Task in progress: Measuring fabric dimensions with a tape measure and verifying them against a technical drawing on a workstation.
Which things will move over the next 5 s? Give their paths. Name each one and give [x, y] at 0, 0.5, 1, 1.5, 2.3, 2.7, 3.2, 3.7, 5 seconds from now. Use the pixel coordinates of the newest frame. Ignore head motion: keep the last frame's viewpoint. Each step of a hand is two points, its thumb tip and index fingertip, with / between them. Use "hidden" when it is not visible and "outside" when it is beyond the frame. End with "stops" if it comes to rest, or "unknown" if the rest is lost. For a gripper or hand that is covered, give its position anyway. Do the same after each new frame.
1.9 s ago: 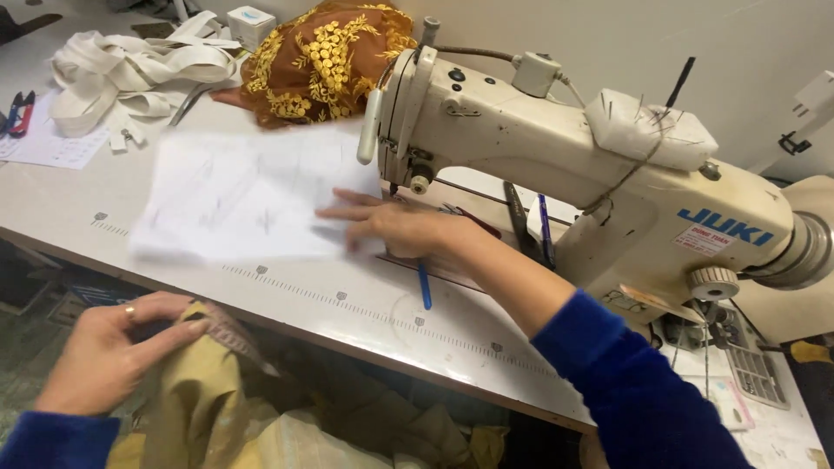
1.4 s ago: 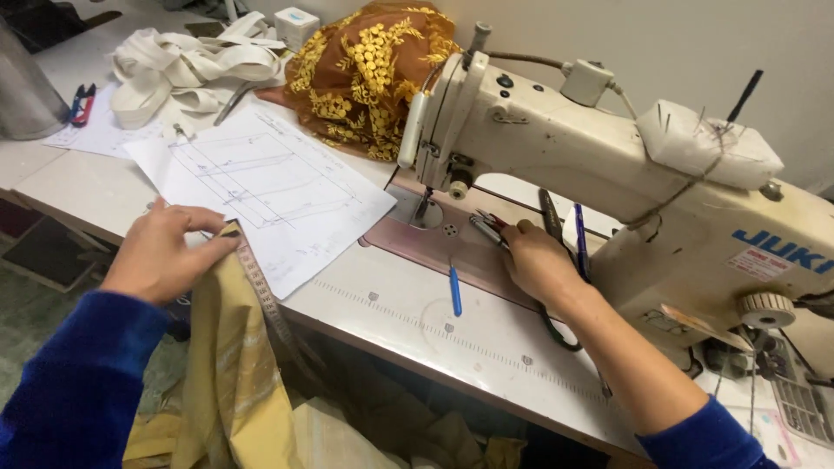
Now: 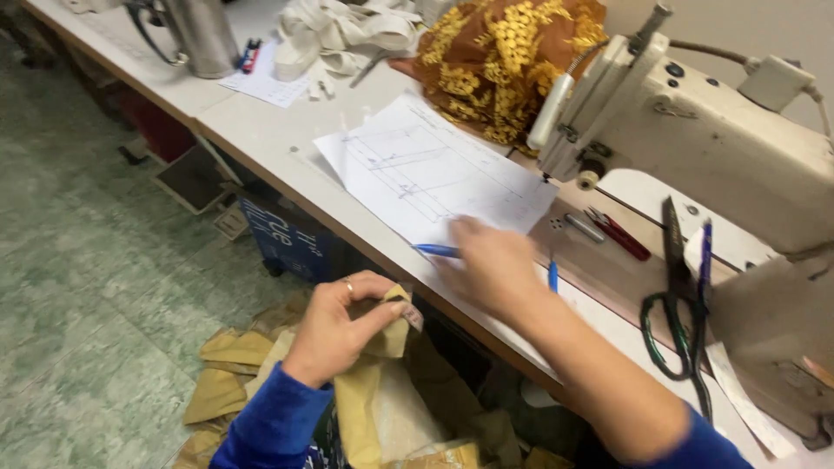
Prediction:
white paper with technical drawing: [430, 180] [351, 185] [408, 169] [434, 154] stops
blue and silver pen: [443, 251] [397, 258] [468, 198] [461, 207] [455, 204] [452, 205] [455, 210] [460, 208] [460, 204]
yellow fabric: [378, 397] [316, 409] [340, 374] [355, 363] [378, 357] [381, 360] [386, 364] [385, 363] [389, 355]
tape measure: [412, 314] [300, 348] [384, 293] [409, 280] [414, 296] [405, 286] [412, 289] stops
left hand: [404, 305]/[407, 308] [252, 331]/[255, 321] [382, 272]/[381, 265] [406, 260]/[408, 254] [413, 280]/[415, 276] [401, 279]/[403, 273] [405, 277]/[408, 269] stops
right hand: [436, 258]/[458, 245] [410, 239]/[382, 243] [475, 203]/[457, 194] [463, 192]/[449, 174] [428, 224]/[422, 221] [424, 231]/[420, 228] [430, 235]/[426, 234] [432, 234]/[431, 231] [434, 229]/[431, 227]

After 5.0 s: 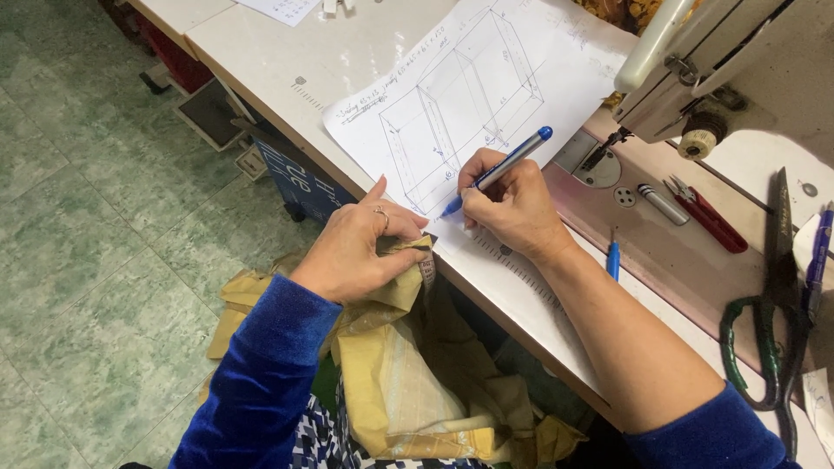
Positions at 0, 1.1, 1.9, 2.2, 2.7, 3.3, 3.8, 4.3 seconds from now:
blue and silver pen: [498, 171] [501, 166] [510, 160] [508, 163] stops
right hand: [459, 200]/[455, 198] [462, 193]/[459, 192] [471, 187]/[468, 186] [470, 190]/[466, 187] stops

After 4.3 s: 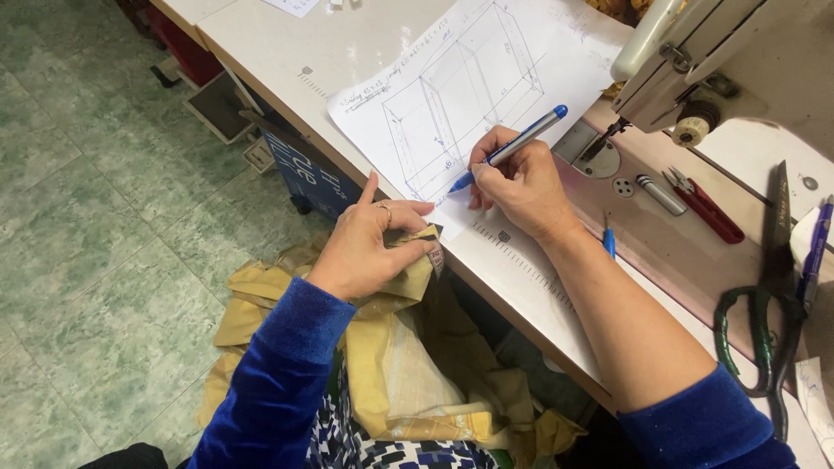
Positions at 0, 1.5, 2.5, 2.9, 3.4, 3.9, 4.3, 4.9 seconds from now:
blue and silver pen: [508, 149] [499, 162] [489, 172] [486, 174] [489, 173] [488, 174] [495, 168] [512, 160]
right hand: [473, 176]/[466, 172] [463, 191]/[457, 188] [450, 198]/[448, 194] [443, 203]/[445, 197] [448, 199]/[449, 196] [446, 201]/[445, 196] [454, 195]/[456, 193] [474, 184]/[472, 184]

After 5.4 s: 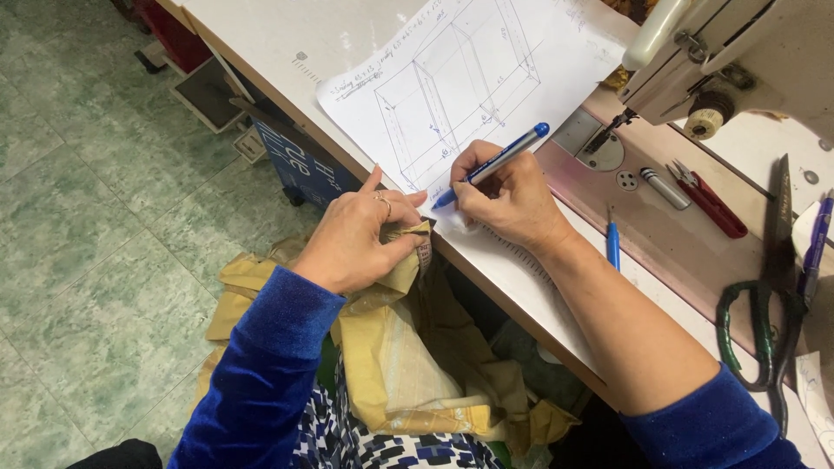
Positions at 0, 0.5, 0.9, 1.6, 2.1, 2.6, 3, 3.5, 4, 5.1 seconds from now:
blue and silver pen: [491, 165] [489, 165] [495, 164] [500, 164] [505, 160] [523, 146] [517, 145] [518, 145] [528, 140] [559, 217]
yellow fabric: [388, 341] [388, 341] [388, 340] [389, 339] [389, 340] [388, 339] [388, 340] [388, 340] [390, 340] [326, 417]
tape measure: [424, 251] [423, 250] [424, 249] [424, 249] [424, 250] [424, 250] [423, 251] [424, 250] [423, 250] [343, 310]
left hand: [417, 241]/[421, 235] [417, 240]/[421, 236] [417, 239]/[420, 236] [418, 238]/[421, 235] [417, 239]/[421, 234] [416, 239]/[421, 235] [416, 239]/[420, 235] [416, 240]/[420, 234] [416, 239]/[420, 233] [326, 300]/[333, 282]
right hand: [450, 192]/[448, 188] [447, 190]/[446, 188] [452, 200]/[452, 195] [457, 197]/[459, 195] [465, 190]/[466, 189] [486, 175]/[482, 176] [475, 173]/[474, 169] [475, 173]/[475, 172] [485, 164]/[480, 163] [571, 217]/[549, 192]

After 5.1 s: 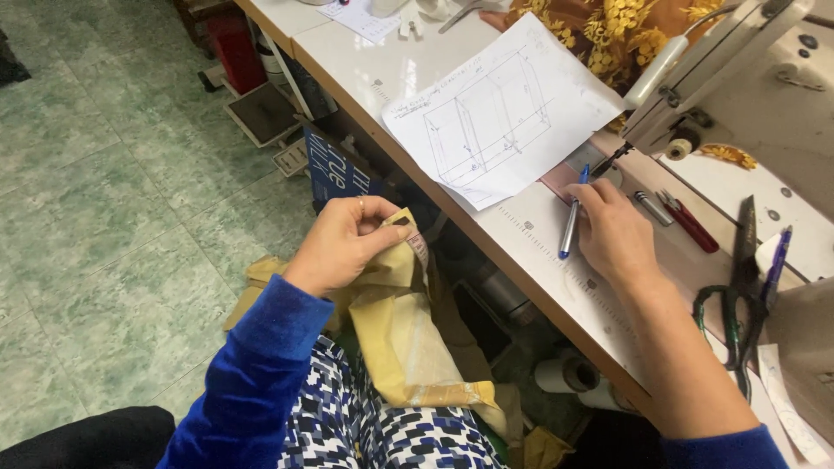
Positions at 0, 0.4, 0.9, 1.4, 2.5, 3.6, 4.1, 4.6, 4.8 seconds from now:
yellow fabric: [397, 326] [400, 340] [391, 330] [341, 355] [359, 378] [353, 310] [390, 336] [373, 334] [346, 307]
tape measure: [418, 248] [399, 288] [385, 320] [355, 340] [377, 338] [412, 359] [436, 363] [398, 316] [441, 296]
left hand: [409, 237]/[412, 228] [388, 267]/[389, 255] [333, 317]/[333, 302] [350, 335]/[347, 319] [358, 345]/[374, 339] [432, 381]/[407, 374] [397, 373]/[398, 302] [277, 312]/[243, 258] [445, 370]/[422, 359]
right hand: [582, 214]/[567, 194] [594, 216]/[578, 197] [599, 204]/[577, 190] [364, 358]/[350, 331] [382, 345]/[376, 351] [403, 382]/[417, 398] [446, 371]/[478, 380] [542, 349]/[548, 370] [418, 362]/[422, 372]

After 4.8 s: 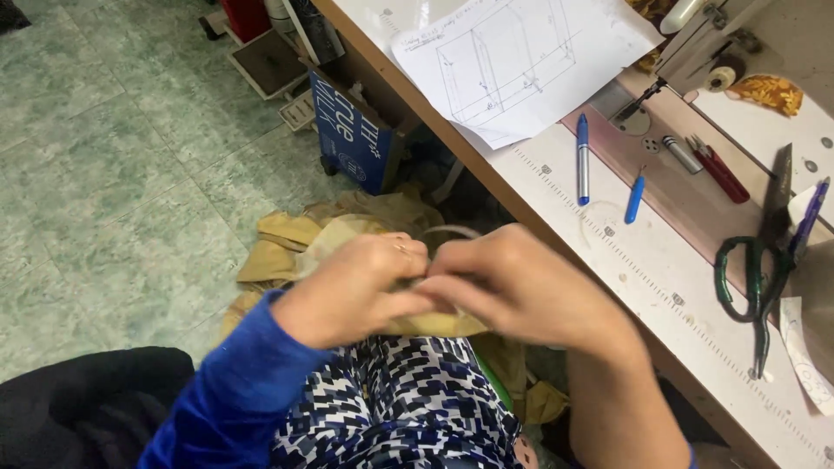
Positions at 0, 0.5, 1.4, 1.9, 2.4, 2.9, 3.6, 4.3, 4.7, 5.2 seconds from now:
yellow fabric: [345, 241] [363, 280] [354, 230] [355, 268] [305, 245] [309, 241] [314, 242] [359, 257] [342, 256] [338, 264]
tape measure: [446, 233] [434, 241] [380, 319] [370, 293] [378, 292] [381, 290] [385, 290] [374, 287] [383, 316] [394, 310]
left hand: [448, 309]/[425, 299] [293, 237]/[307, 236] [339, 175]/[346, 151] [374, 260]/[384, 254] [382, 265]/[392, 257] [384, 265]/[394, 259] [386, 266]/[395, 262] [339, 225]/[343, 234] [301, 207]/[311, 219] [303, 203]/[316, 214]
right hand: [419, 296]/[423, 308] [583, 271]/[567, 270] unknown

